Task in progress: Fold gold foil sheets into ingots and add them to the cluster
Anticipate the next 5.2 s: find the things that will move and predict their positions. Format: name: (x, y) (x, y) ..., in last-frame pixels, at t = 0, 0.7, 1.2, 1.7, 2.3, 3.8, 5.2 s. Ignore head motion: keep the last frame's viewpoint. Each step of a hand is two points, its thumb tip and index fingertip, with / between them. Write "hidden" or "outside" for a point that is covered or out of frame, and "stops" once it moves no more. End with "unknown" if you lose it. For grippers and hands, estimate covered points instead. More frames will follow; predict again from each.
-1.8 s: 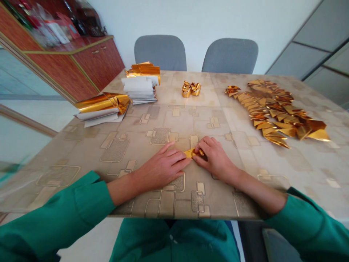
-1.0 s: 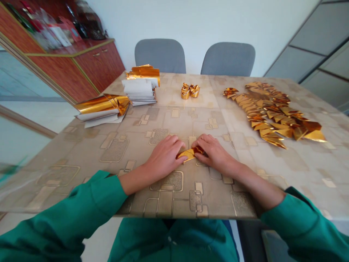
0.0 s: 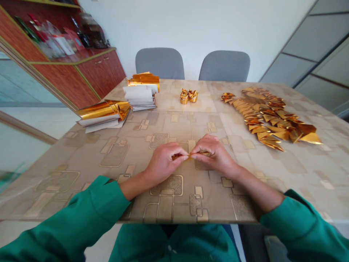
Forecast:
folded gold foil piece: (189, 155) (190, 157) (190, 155) (187, 144) (182, 148) stops
left hand: (187, 156)/(187, 160) (187, 155)/(185, 159) (189, 156)/(184, 155) (187, 150)/(189, 154) (182, 147)/(180, 147) (184, 151)/(181, 150) (188, 152)/(186, 150)
right hand: (190, 156)/(194, 159) (198, 155)/(195, 149) (196, 155)/(193, 158) (198, 150)/(195, 153) (192, 155)/(183, 153) (189, 158)/(189, 159) (190, 153)/(194, 155)

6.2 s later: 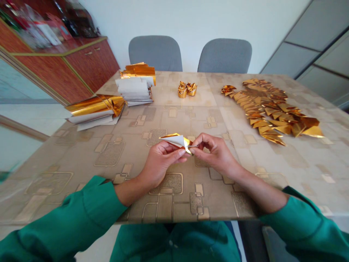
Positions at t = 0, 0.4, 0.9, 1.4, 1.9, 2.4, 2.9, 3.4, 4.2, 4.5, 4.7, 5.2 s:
right hand: (190, 149)/(193, 151) (192, 151)/(193, 150) (191, 150)/(196, 152) (189, 149)/(195, 151) (191, 150)/(193, 152) (191, 149)/(195, 141) (190, 151)/(194, 152) (188, 153)/(197, 154) (185, 155)/(191, 158) (188, 150)/(193, 154) (189, 147)/(198, 152) (188, 148)/(196, 155)

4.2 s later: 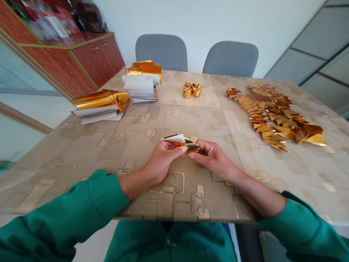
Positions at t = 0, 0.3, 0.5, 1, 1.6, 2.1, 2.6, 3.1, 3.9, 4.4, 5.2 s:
left hand: (190, 149)/(187, 147) (189, 149)/(186, 146) (190, 151)/(188, 147) (188, 149)/(187, 145) (188, 147)/(174, 147) (187, 145)/(179, 146) (187, 149)/(192, 142) (184, 139)/(180, 140) (190, 146)/(184, 146) (186, 143)/(180, 145) (188, 146)/(180, 148)
right hand: (189, 155)/(194, 158) (192, 150)/(196, 154) (193, 147)/(202, 153) (192, 149)/(199, 155) (193, 145)/(201, 154) (193, 144)/(201, 154) (197, 144)/(203, 155) (192, 146)/(191, 143) (194, 149)/(196, 143) (196, 155)/(188, 137) (196, 157)/(190, 153)

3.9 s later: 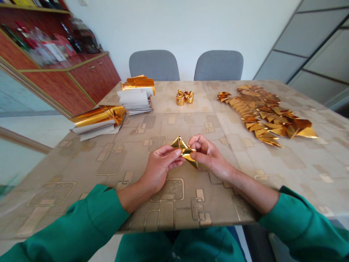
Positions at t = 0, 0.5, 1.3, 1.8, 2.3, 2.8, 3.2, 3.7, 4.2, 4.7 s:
left hand: (185, 151)/(180, 152) (181, 149)/(176, 151) (183, 152)/(176, 154) (186, 155)/(180, 156) (187, 157)/(184, 155) (186, 153)/(186, 153) (188, 158)/(189, 156) (187, 155)/(187, 154) (188, 155)/(189, 155) (190, 158)/(188, 155)
right hand: (189, 154)/(191, 148) (192, 159)/(182, 143) (192, 162)/(186, 158) (186, 156)/(192, 158) (188, 153)/(193, 158) (189, 153)/(193, 153) (189, 155)/(195, 157) (189, 154)/(189, 154) (189, 153)/(193, 154) (189, 156)/(193, 157)

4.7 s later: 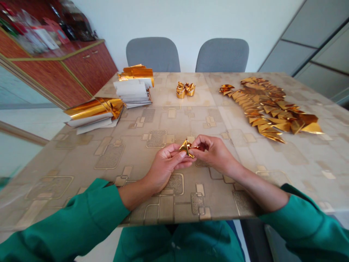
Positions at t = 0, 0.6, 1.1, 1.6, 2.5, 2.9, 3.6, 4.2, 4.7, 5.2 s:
left hand: (190, 153)/(188, 150) (190, 151)/(188, 150) (190, 151)/(189, 149) (184, 148)/(183, 147) (183, 148)/(180, 147) (184, 148)/(179, 147) (183, 148)/(177, 147) (183, 147)/(180, 147) (183, 146)/(182, 147) (181, 144)/(178, 149)
right hand: (190, 151)/(194, 152) (189, 150)/(192, 150) (189, 148)/(189, 150) (189, 148)/(193, 150) (188, 148)/(195, 151) (186, 147)/(192, 154) (184, 155)/(190, 158) (187, 151)/(196, 156) (188, 153)/(195, 159) (188, 148)/(194, 155)

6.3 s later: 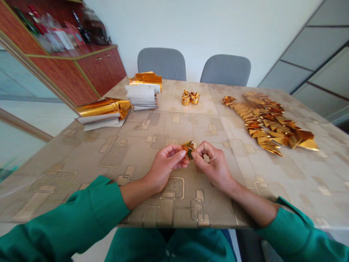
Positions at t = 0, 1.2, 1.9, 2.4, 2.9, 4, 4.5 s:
folded gold foil piece: (189, 148) (189, 149) (193, 157) (192, 160) stops
left hand: (189, 152)/(183, 153) (187, 151)/(183, 152) (190, 154)/(188, 158) (190, 156)/(188, 162) (190, 156)/(190, 163) (191, 157)/(191, 155) (189, 157)/(188, 154)
right hand: (192, 153)/(198, 160) (191, 155)/(197, 160) (195, 153)/(194, 161) (195, 154)/(196, 162) (196, 156)/(196, 163) (194, 155)/(193, 161) (192, 160)/(193, 157)

